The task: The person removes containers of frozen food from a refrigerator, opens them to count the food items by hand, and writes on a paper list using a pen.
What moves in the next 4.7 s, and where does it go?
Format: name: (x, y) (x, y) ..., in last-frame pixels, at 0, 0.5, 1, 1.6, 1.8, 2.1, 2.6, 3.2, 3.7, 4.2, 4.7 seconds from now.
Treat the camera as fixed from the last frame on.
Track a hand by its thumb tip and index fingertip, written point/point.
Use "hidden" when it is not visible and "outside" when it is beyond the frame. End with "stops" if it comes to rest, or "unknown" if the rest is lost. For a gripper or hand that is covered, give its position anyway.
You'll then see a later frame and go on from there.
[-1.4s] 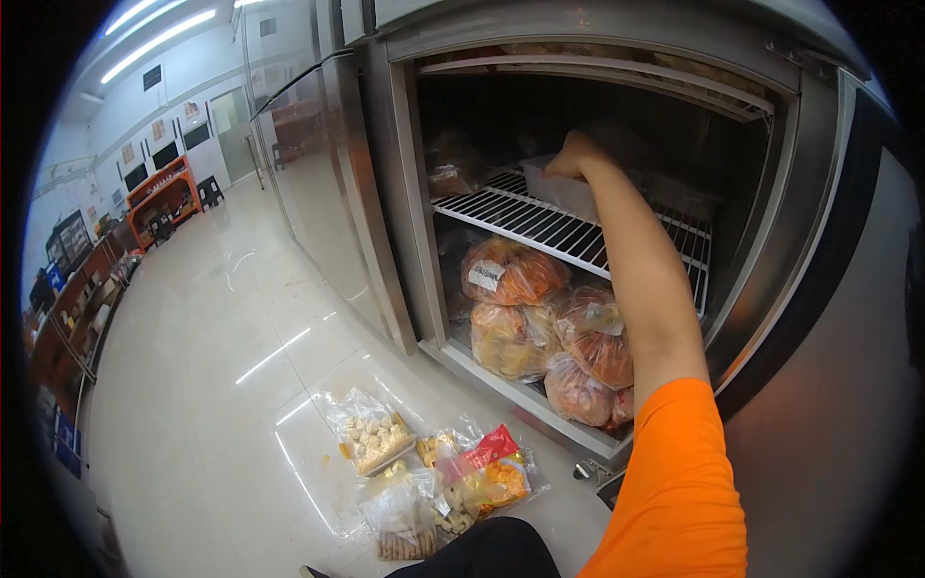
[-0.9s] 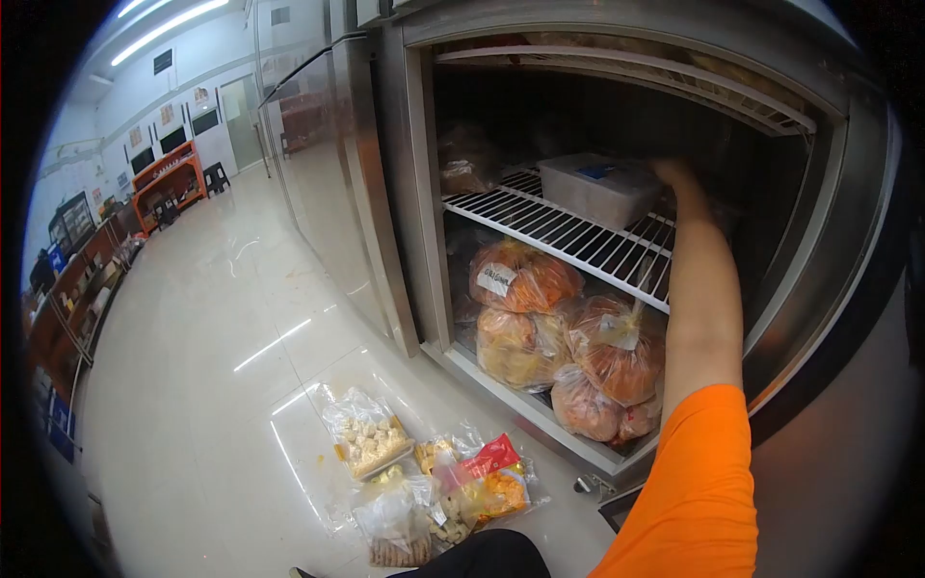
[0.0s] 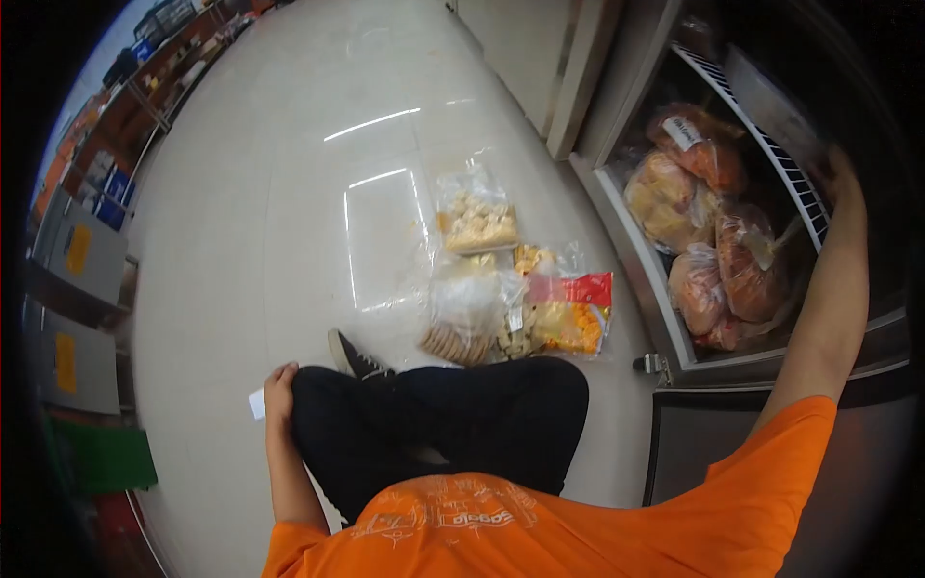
clear plastic food container: (770, 113) (644, 125) (387, 293) (395, 302) (395, 303) (394, 303) (402, 297) (403, 291) (403, 291) (393, 286) (393, 286)
clear lid with blue label: (781, 98) (635, 98) (386, 288) (398, 299) (400, 300) (398, 300) (410, 295) (414, 290) (423, 291) (512, 273) (516, 261)
clear plastic sheet: hidden hidden hidden hidden hidden hidden hidden hidden (398, 281) (399, 279) (334, 283)
left hand: (293, 365)/(298, 365) (315, 332)/(307, 314) (348, 289)/(344, 288) (351, 295)/(347, 281) (356, 297)/(345, 279) (356, 296)/(346, 280) (333, 277)/(351, 280) (334, 262)/(363, 270) (366, 280)/(365, 272) (391, 297)/(385, 278) (337, 301)/(314, 276)
right hand: (825, 136)/(820, 140) (725, 100)/(722, 113) (429, 284)/(435, 290) (400, 275)/(395, 252) (403, 276)/(393, 253) (400, 275)/(391, 253) (351, 273)/(359, 265) (357, 266)/(361, 260) (390, 238)/(398, 240) (507, 280)/(519, 292) (396, 296)/(393, 280)

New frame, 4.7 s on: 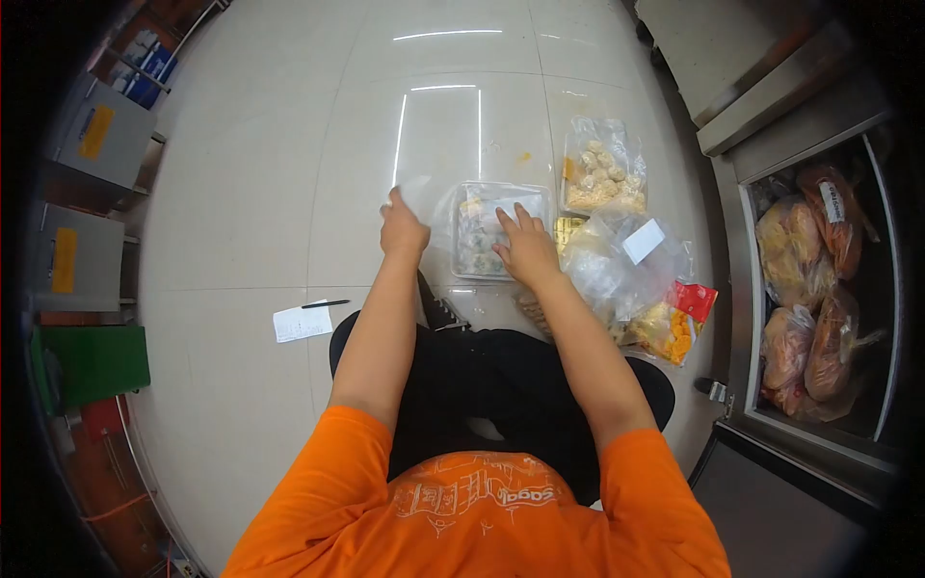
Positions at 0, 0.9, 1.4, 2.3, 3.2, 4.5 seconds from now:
clear plastic sheet: (494, 241) (514, 308) (499, 314) stops
left hand: (421, 230)/(395, 192) (478, 318)/(491, 313) (466, 224)/(466, 209) (474, 197)/(459, 172) (467, 206)/(466, 189) (461, 186)/(459, 193)
right hand: (505, 246)/(506, 227) (519, 261)/(504, 236) (540, 264)/(550, 232) (557, 244)/(559, 230) (517, 258)/(520, 255) (551, 218)/(543, 213)

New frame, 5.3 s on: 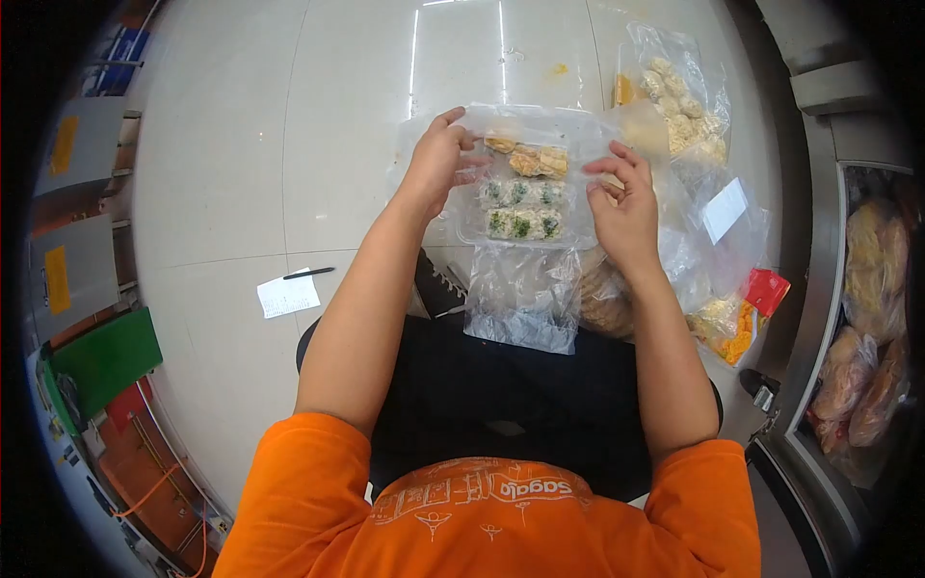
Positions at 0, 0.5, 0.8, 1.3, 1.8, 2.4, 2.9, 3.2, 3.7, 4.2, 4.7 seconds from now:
left hand: (470, 133)/(461, 115) (474, 104)/(472, 117) (487, 126)/(468, 121) (465, 149)/(458, 124) (481, 133)/(467, 133) (459, 172)/(446, 116) (462, 163)/(448, 118) (463, 160)/(450, 118) (464, 162)/(451, 126) (470, 241)/(476, 212) (471, 231)/(472, 218)
right hand: (592, 189)/(589, 145) (586, 206)/(570, 163) (595, 200)/(596, 167) (605, 190)/(605, 171) (600, 189)/(608, 163) (609, 204)/(614, 169) (573, 231)/(594, 177) (573, 230)/(595, 175) (597, 222)/(588, 176) (606, 206)/(602, 174) (609, 214)/(595, 189)

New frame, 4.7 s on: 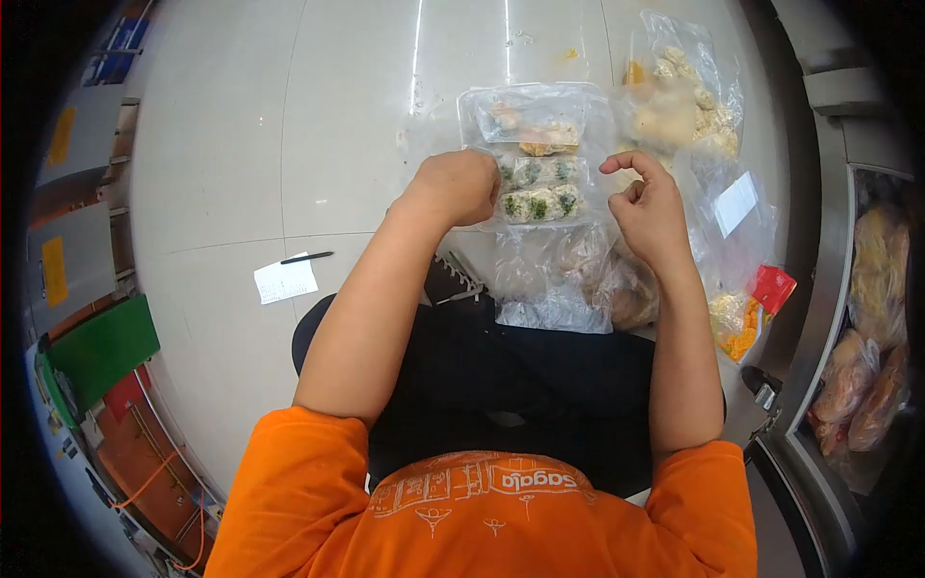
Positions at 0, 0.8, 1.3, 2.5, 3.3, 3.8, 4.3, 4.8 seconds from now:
plastic sheet with frozen dumplings: (538, 168) (537, 159) (539, 146) (519, 142) (537, 133) (573, 101) (582, 100) (577, 111)
left hand: (476, 216)/(477, 203) (478, 184)/(469, 176) (485, 137)/(471, 132) (439, 46)/(398, 38) (431, 42)/(389, 34) (439, 42)/(407, 43) (432, 42)/(412, 51) (431, 42)/(410, 50)
right hand: (620, 202)/(606, 176) (631, 182)/(619, 162) (573, 212)/(602, 129) (536, 169)/(516, 108) (542, 153)/(535, 99) (569, 127)/(563, 102) (573, 115)/(565, 83) (570, 137)/(559, 94)

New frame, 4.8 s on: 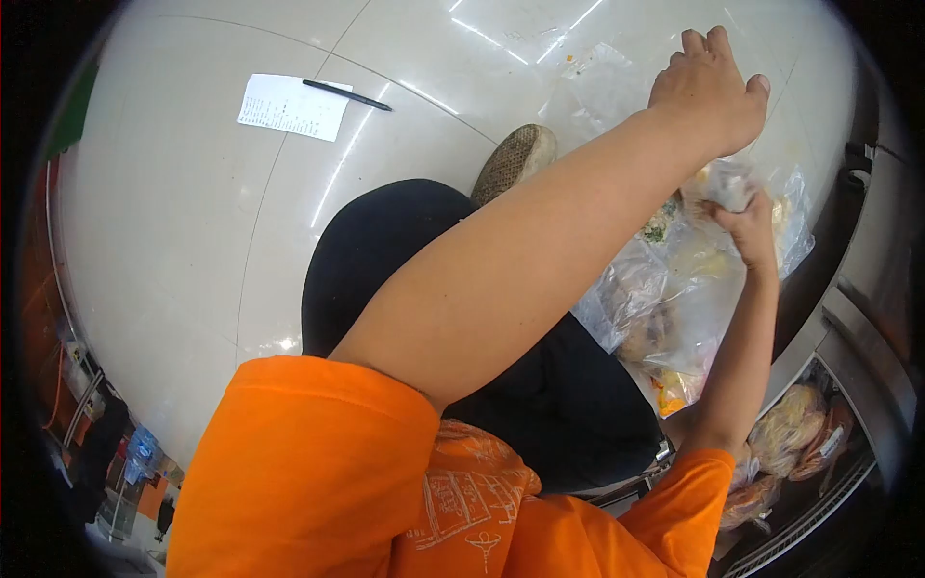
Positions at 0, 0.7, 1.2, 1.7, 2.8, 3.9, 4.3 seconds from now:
plastic sheet with frozen dumplings: (720, 188) (703, 192) (719, 183) (722, 167) (721, 170) (713, 181) (713, 181)
left hand: (755, 89)/(706, 46) (757, 95)/(704, 43) (759, 100)/(708, 51) (662, 139)/(664, 127) (643, 158)/(653, 150) stops
right hand: (710, 206)/(723, 169) (664, 206)/(735, 166) (700, 193)/(719, 172) (736, 185)/(737, 172) (740, 183)/(739, 172) (680, 213)/(745, 165) (697, 234)/(722, 218)

